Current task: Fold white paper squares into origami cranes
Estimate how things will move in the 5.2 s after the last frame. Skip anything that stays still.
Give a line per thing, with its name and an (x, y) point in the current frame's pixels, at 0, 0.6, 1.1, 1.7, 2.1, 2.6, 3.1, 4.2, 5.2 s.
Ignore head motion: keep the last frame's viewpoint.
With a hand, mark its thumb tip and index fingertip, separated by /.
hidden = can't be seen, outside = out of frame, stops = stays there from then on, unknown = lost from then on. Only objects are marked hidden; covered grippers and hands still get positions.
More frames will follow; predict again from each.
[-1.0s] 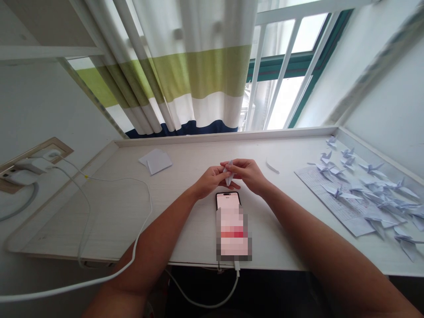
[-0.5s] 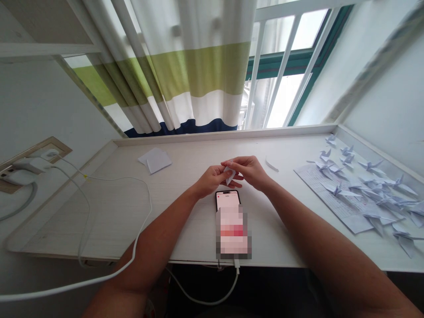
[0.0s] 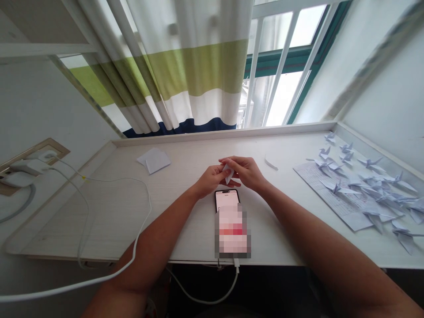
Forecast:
partly folded white paper crane: (228, 172) (227, 171) (219, 175) (225, 167) (225, 163) (225, 160) (223, 163) (218, 171) (220, 175)
left hand: (235, 169)/(239, 173) (233, 169)/(238, 175) (222, 176)/(224, 182) (233, 173)/(233, 170) (231, 169)/(232, 170) (227, 163)/(225, 170) (223, 165)/(222, 171) (221, 170)/(219, 177) (217, 175)/(220, 179)
right hand: (226, 160)/(220, 162) (228, 159)/(224, 162) (226, 163)/(225, 165) (227, 159)/(226, 164) (227, 159)/(226, 161) (226, 161)/(228, 165) (231, 155)/(230, 163) (224, 175)/(216, 174) (223, 175)/(220, 177)

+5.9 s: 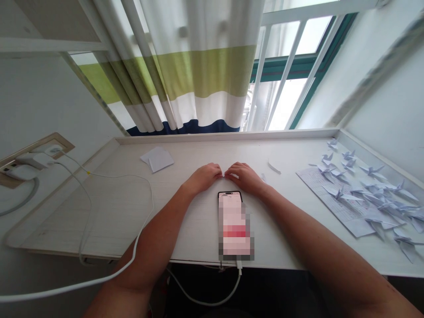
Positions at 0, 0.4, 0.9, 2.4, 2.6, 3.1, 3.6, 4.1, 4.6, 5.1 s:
left hand: (222, 174)/(222, 178) (222, 175)/(223, 173) (221, 177)/(223, 172) (222, 174)/(224, 171) (222, 175)/(223, 167) (223, 176)/(224, 173) (222, 173)/(223, 173) (222, 173)/(223, 174) (221, 176)/(225, 179) (219, 169)/(219, 168)
right hand: (227, 175)/(224, 177) (226, 174)/(225, 174) (226, 174)/(225, 173) (227, 174)/(224, 171) (231, 173)/(225, 169) (225, 173)/(223, 174) (226, 173)/(224, 173) (227, 172)/(223, 174) (231, 174)/(224, 176) (228, 168)/(227, 167)

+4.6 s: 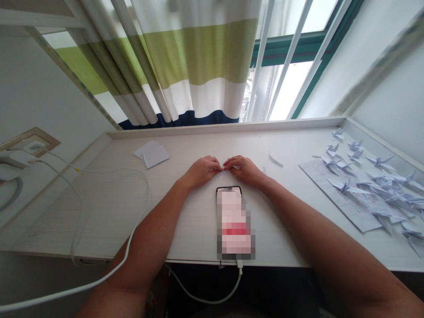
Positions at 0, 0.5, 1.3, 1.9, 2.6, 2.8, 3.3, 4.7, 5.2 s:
left hand: (220, 170)/(224, 173) (217, 163)/(217, 163) (223, 170)/(223, 171) (222, 169)/(221, 171) (222, 168)/(220, 169) (222, 167)/(220, 169) (222, 166)/(220, 168) stops
right hand: (231, 168)/(223, 171) (226, 161)/(225, 161) (229, 169)/(223, 170) (225, 167)/(224, 169) (225, 166)/(225, 169) (225, 165)/(225, 168) (225, 165)/(225, 167) (224, 164)/(225, 161) (235, 161)/(229, 159)

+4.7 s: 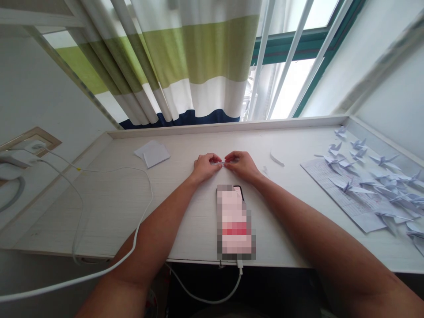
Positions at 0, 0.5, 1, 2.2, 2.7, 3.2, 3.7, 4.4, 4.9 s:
left hand: (222, 165)/(221, 162) (221, 168)/(221, 165) (224, 160)/(219, 157) (227, 165)/(224, 161) (227, 166)/(224, 162) (228, 166)/(225, 163) (229, 160)/(227, 160) (228, 154)/(227, 158) (231, 156)/(230, 159)
right hand: (225, 163)/(225, 160) (236, 161)/(230, 158) (227, 163)/(225, 158) (226, 165)/(231, 160) (226, 164)/(230, 160) (227, 161)/(230, 154) (227, 157)/(227, 162) stops

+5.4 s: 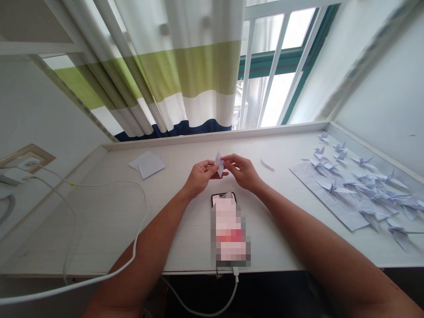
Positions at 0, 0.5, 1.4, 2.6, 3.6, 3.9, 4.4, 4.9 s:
left hand: (222, 164)/(222, 164) (225, 168)/(223, 170) stops
right hand: (223, 162)/(220, 161) (222, 167)/(221, 167) stops

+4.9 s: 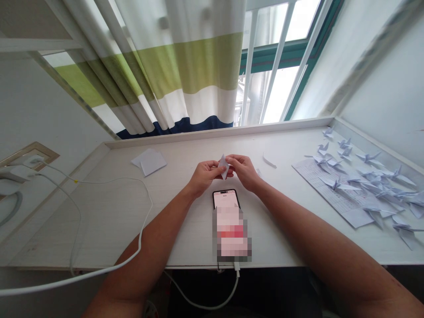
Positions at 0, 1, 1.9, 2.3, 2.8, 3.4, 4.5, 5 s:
partly folded white paper crane: (223, 167) (222, 166) (221, 160) (219, 157) (219, 162) (217, 161) (221, 163) (220, 163)
left hand: (229, 166)/(226, 169) (227, 165)/(226, 168) (223, 160)/(227, 164) (219, 158)/(221, 163) (220, 159)/(218, 166) (219, 160)/(217, 154) (222, 164)/(221, 165) (219, 165)/(221, 166)

